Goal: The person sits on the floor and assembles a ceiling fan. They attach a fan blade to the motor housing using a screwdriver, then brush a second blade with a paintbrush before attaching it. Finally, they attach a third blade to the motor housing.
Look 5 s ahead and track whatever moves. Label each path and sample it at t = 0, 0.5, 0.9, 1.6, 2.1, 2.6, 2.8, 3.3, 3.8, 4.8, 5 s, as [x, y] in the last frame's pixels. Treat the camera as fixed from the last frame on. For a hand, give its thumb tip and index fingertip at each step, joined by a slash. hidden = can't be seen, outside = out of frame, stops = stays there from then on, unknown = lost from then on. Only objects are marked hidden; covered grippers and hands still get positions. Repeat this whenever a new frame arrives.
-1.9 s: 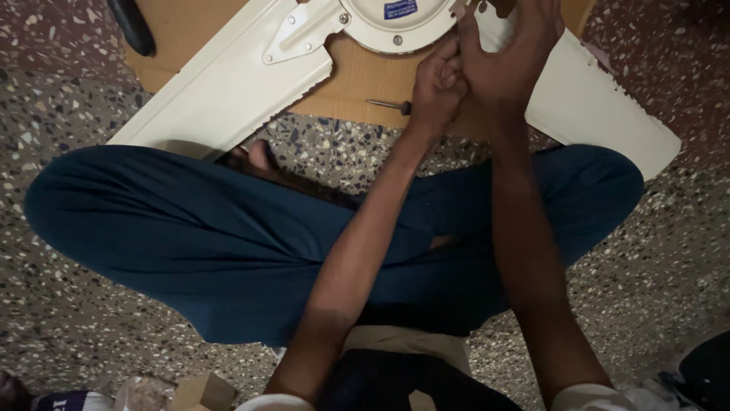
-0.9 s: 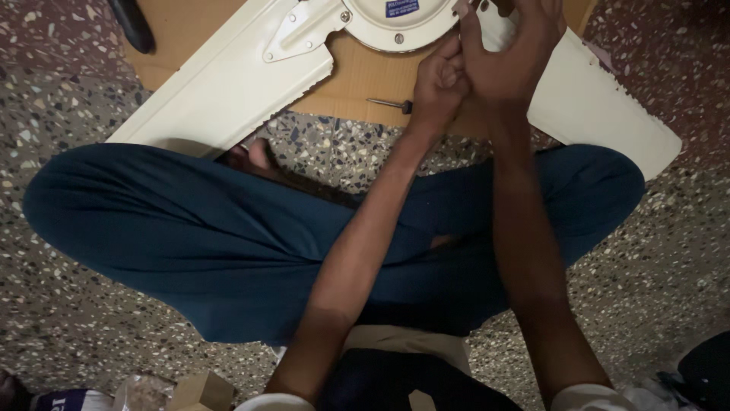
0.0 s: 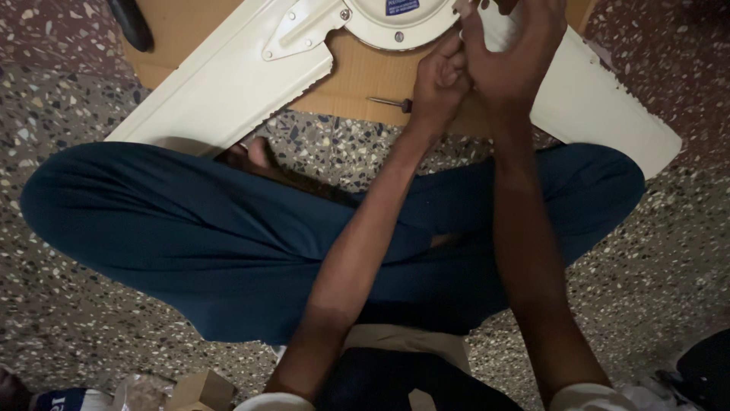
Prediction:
cream fan blade: [577, 89] [578, 89] [577, 91] [579, 90] [577, 90] [574, 85] [572, 87] [580, 84] [583, 88] [597, 92] [604, 86]
left hand: [476, 75]/[478, 24] [472, 78]/[477, 22] [475, 77]/[476, 22] [471, 79]/[476, 26] [477, 74]/[476, 22] [484, 51]/[490, 36] [480, 46]/[489, 26] [484, 41]/[502, 41] [491, 42]/[500, 58] [495, 35]/[495, 58] [495, 24]/[496, 42]
right hand: [466, 7]/outside [462, 9]/[492, 3] [461, 8]/[493, 9] [463, 9]/[496, 10] [467, 13]/[505, 0] [529, 113]/[606, 12] [529, 144]/[594, 36] [538, 129]/[607, 45] [540, 132]/[606, 45] [554, 132]/[613, 43] [559, 137]/[603, 37]

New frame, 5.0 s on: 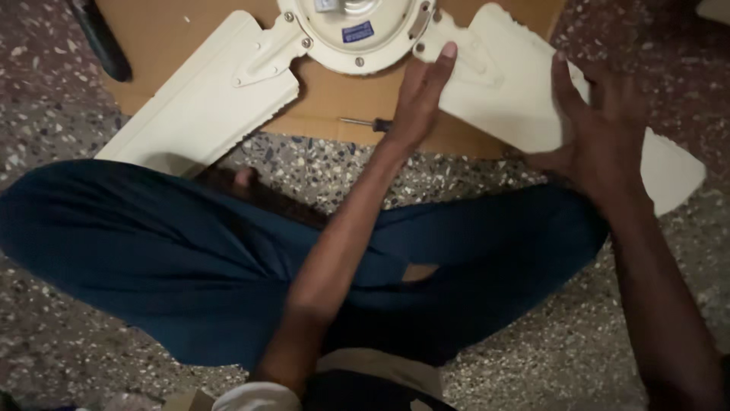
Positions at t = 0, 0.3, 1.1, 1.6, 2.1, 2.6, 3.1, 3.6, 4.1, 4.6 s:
cream fan blade: [561, 111] [576, 114] [587, 104] [586, 101] [579, 95] [586, 102] [574, 105] [562, 101] stops
black-handled screwdriver: [375, 124] [375, 124] [375, 124] [375, 124] [373, 107] [348, 115] [289, 57] outside stops
left hand: [450, 56]/[458, 72] [460, 46]/[475, 50] [456, 46]/[479, 60] [453, 50]/[475, 66] [446, 93]/[443, 88] [324, 152]/[339, 106] outside [441, 82]/[435, 69] [462, 83]/[454, 100] [450, 79]/[457, 96]
right hand: [528, 159]/[554, 65] [514, 159]/[557, 54] [496, 128]/[533, 15] [489, 120]/[524, 15] [494, 123]/[529, 14] [499, 130]/[530, 20] [498, 131]/[522, 26] [488, 132]/[515, 26] [486, 133]/[509, 33] [471, 134]/[507, 36]

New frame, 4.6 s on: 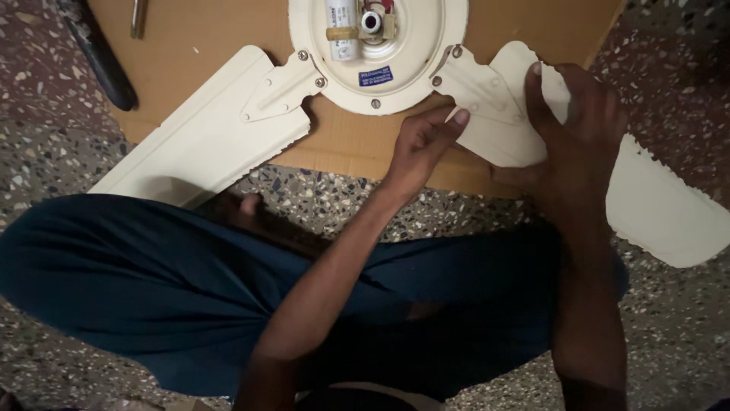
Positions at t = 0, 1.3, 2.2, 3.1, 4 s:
left hand: [464, 117]/[471, 132] [459, 117]/[473, 131] [456, 119]/[474, 128] [457, 115]/[476, 125] [461, 120]/[456, 142]

